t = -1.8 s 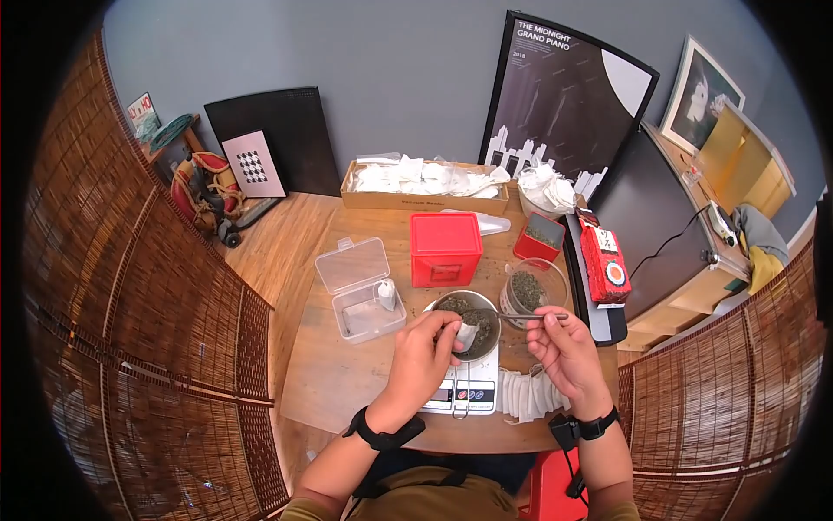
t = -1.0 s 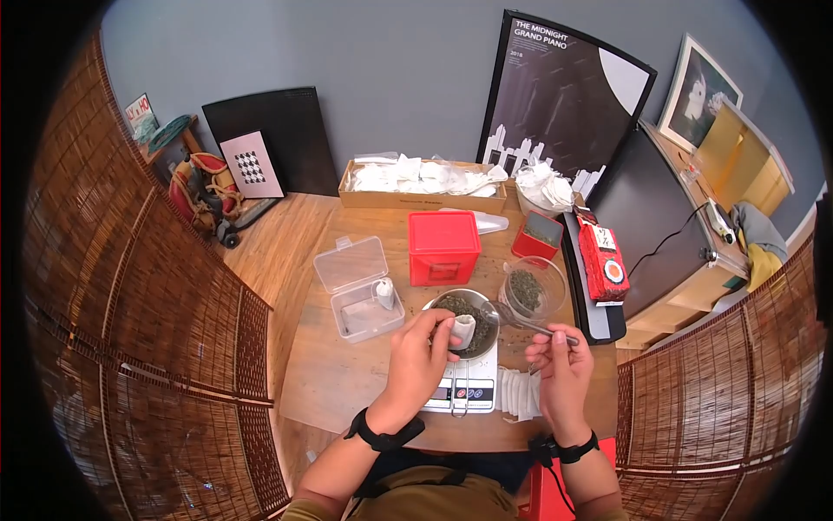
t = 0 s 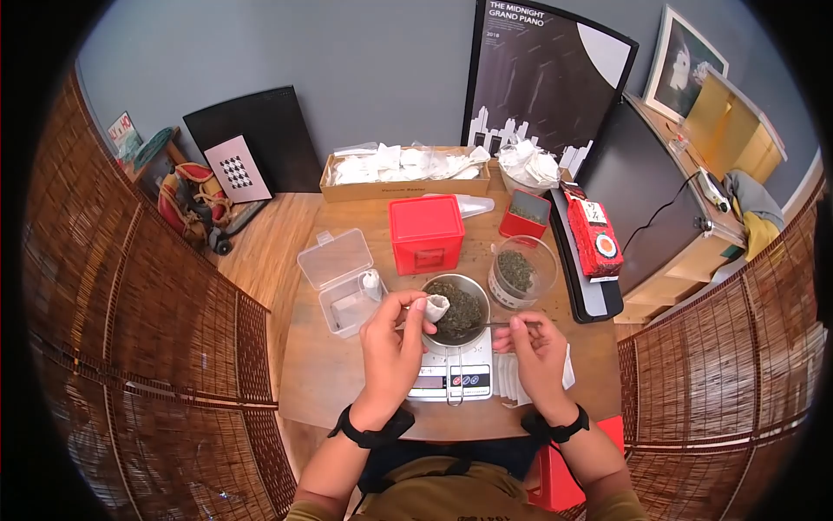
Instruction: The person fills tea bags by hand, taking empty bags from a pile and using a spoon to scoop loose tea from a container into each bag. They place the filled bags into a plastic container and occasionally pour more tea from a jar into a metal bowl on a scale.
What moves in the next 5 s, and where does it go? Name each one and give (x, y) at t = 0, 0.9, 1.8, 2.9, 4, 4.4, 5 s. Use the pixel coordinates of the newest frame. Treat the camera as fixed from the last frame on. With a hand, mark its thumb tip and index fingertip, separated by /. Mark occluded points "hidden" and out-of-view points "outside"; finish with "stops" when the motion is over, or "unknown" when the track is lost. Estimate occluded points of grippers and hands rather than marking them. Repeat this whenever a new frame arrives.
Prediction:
metal spoon: (489, 324) (520, 307) (505, 308) (483, 331) (504, 323) (519, 313) (504, 314)
white drawstring tea bag: (436, 307) (454, 321) (452, 321) (440, 310) (450, 321) stops
left hand: (422, 303)/(427, 302) (442, 313)/(447, 311) (441, 309)/(445, 307) (428, 299)/(432, 293) (440, 310)/(445, 307) stops
right hand: (512, 323)/(507, 320) (551, 307)/(539, 303) (533, 318)/(523, 309) (507, 323)/(498, 326) (528, 328)/(520, 321) (546, 317)/(537, 311) (527, 324)/(520, 313)

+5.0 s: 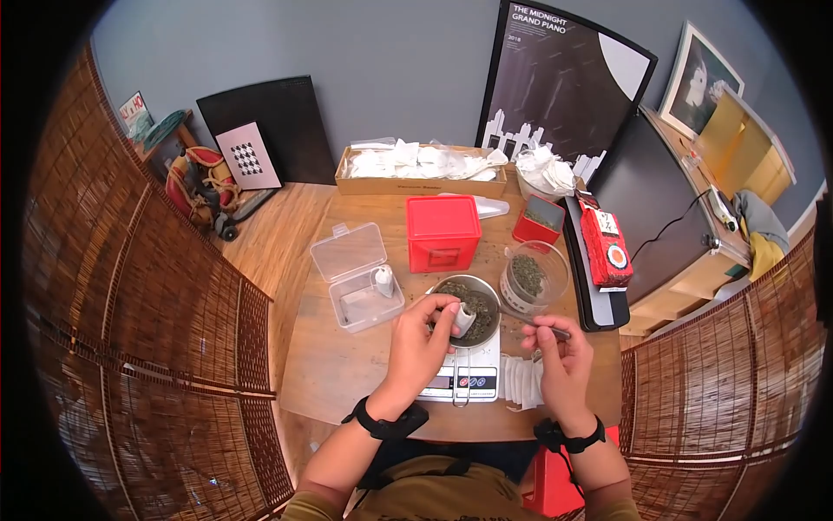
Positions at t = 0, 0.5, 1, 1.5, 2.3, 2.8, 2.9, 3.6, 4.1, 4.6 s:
metal spoon: (518, 318) (513, 333) (497, 330) (496, 334) (531, 315) (521, 313) (521, 316) (516, 330) (496, 329) (502, 331)
right hand: (540, 330)/(534, 319) (529, 347)/(525, 336) (514, 321)/(510, 320) (518, 336)/(515, 331) (560, 317)/(551, 313) (551, 322)/(543, 313) (549, 325)/(542, 317) (536, 342)/(532, 331) (512, 323)/(508, 323) (523, 335)/(519, 328)

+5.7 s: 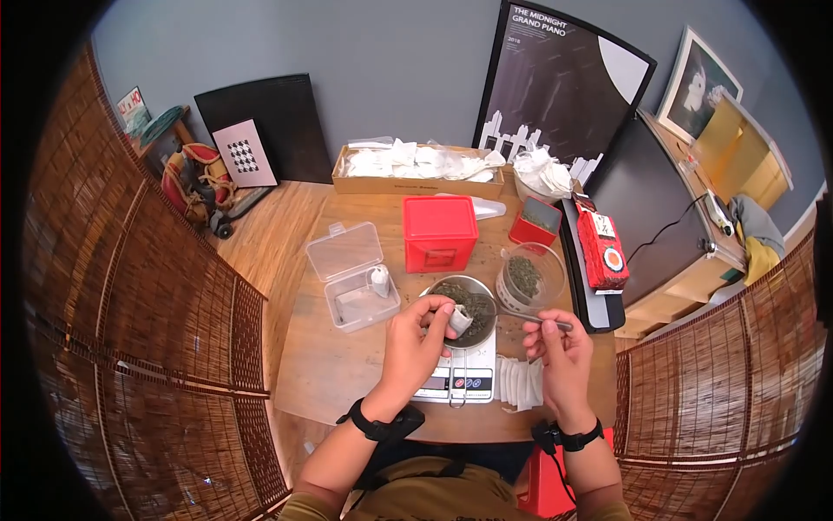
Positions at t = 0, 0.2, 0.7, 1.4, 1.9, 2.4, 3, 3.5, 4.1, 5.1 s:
metal spoon: (521, 315) (516, 316) (518, 322) (488, 335) (495, 339) (508, 323) (523, 316) (507, 308) (506, 311) (507, 326)
white drawstring tea bag: (459, 319) (459, 320) (456, 319) (443, 310) (442, 315) (446, 317) (451, 318) stops
left hand: (450, 307)/(453, 306) (448, 308)/(453, 305) (446, 309)/(447, 304) (429, 300)/(433, 296) (426, 305)/(430, 298) (433, 309)/(435, 300) (439, 310)/(440, 301) (438, 300)/(439, 294) stops
right hand: (548, 322)/(540, 314) (540, 329)/(533, 318) (534, 343)/(532, 331) (503, 334)/(504, 331) (514, 347)/(512, 339) (535, 327)/(530, 319) (555, 320)/(546, 310) (540, 315)/(535, 304) (530, 326)/(526, 315) (522, 340)/(521, 329)

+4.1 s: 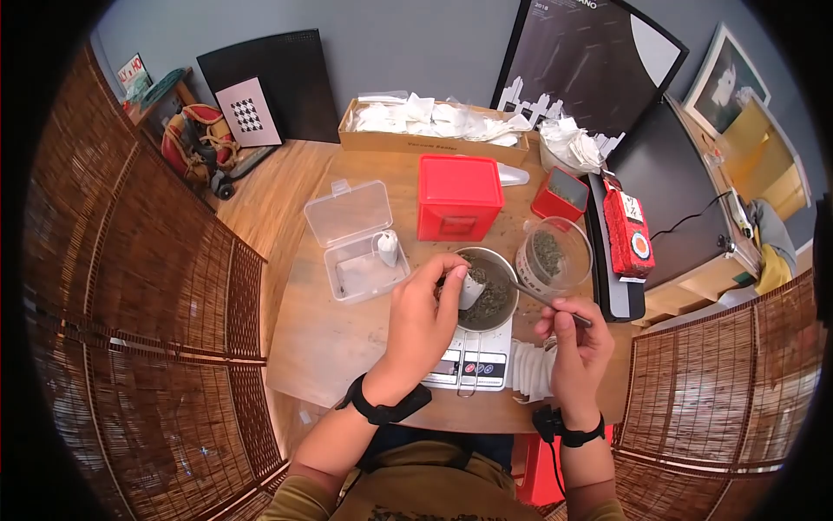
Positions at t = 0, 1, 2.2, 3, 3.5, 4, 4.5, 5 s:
metal spoon: (534, 296) (534, 313) (541, 314) hidden hidden hidden hidden hidden
white drawstring tea bag: (470, 290) (469, 292) (468, 295) (489, 306) (462, 291) (381, 259) (384, 259) (400, 264)
left hand: (460, 271)/(462, 268) (461, 276)/(461, 273) (458, 278)/(460, 276) (474, 294)/(473, 287) (444, 296)/(441, 277) (376, 298)/(365, 283) (369, 299)/(369, 293) (384, 304)/(375, 280)
right hand: (560, 315)/(555, 302) (549, 330)/(549, 318) (554, 334)/(558, 321) (491, 318)/(497, 292) (475, 292)/(478, 286) (386, 238)/(403, 239) (395, 253)/(406, 252) (450, 267)/(473, 261)

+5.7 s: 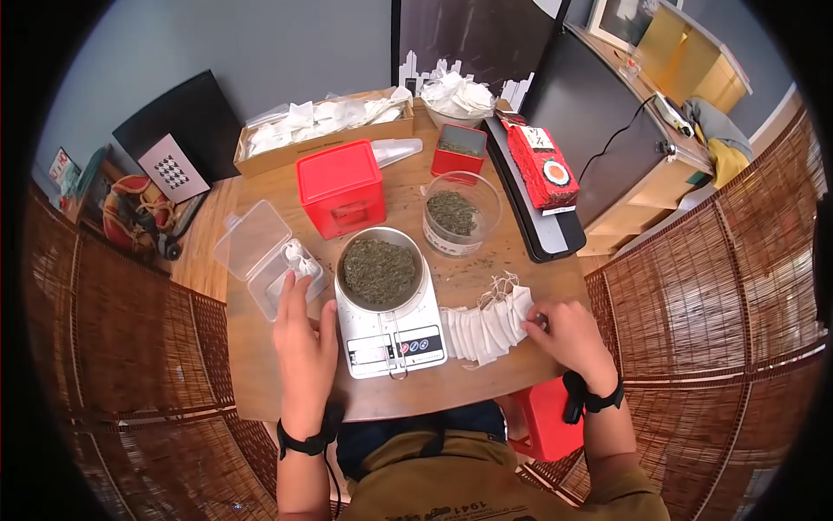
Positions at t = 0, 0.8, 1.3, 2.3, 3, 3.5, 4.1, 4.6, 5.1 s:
metal spoon: (540, 320) (485, 365) hidden hidden (447, 261) (428, 267) (443, 263) (454, 257) (435, 258)
white drawstring tea bag: (522, 302) (441, 326) (406, 297) (389, 279) (356, 280) (382, 290) stops
left hand: (328, 304)/(308, 278) (418, 341)/(415, 307) (376, 319)/(379, 301) (370, 302)/(373, 307) (328, 282)/(338, 295) (365, 285)/(366, 296) (365, 281)/(362, 289) (373, 275)/(371, 288) (364, 269)/(361, 286)
right hand: (528, 326)/(536, 322) (455, 344)/(450, 331) (412, 337)/(416, 322) (385, 303)/(390, 297) (478, 261)/(463, 249) (445, 283)/(439, 268) (475, 267)/(458, 257) (503, 250)/(481, 246) (479, 254)/(458, 249)

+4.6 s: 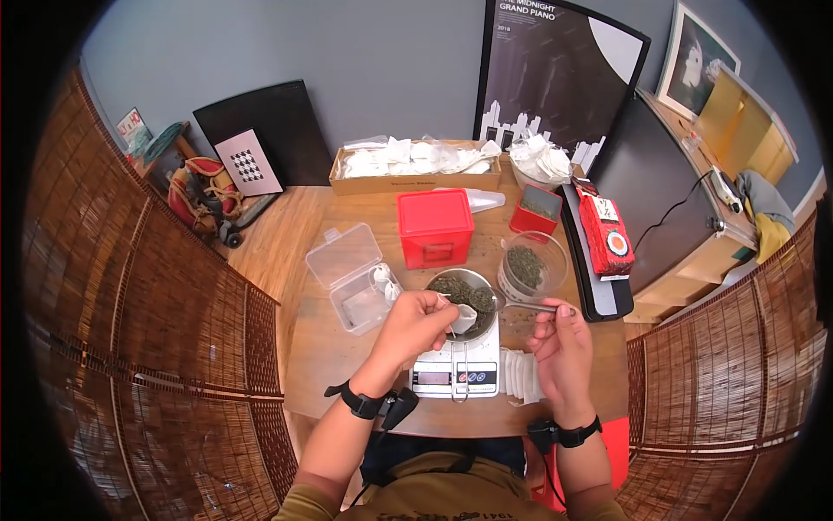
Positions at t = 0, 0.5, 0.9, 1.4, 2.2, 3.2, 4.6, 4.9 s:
metal spoon: (526, 306) (513, 304) (506, 313) (527, 318) (499, 346) (504, 353) (491, 327) (494, 315)
white drawstring tea bag: (463, 318) (459, 320) (457, 320) (453, 311) (451, 314) (454, 330) (435, 304) (430, 305)
left hand: (456, 309)/(453, 319) (449, 303)/(444, 317) (446, 301)/(442, 318) (440, 295)/(440, 313) (440, 297)/(440, 316) (442, 324)/(455, 312) (419, 301)/(416, 301) (414, 303)/(412, 303)
right hand: (566, 306)/(549, 300) (549, 306)/(532, 300) (536, 324)/(521, 311) (545, 339)/(534, 321) (534, 363)/(524, 350) (536, 370)/(525, 357) (509, 327)/(500, 324) (522, 318)/(511, 314)

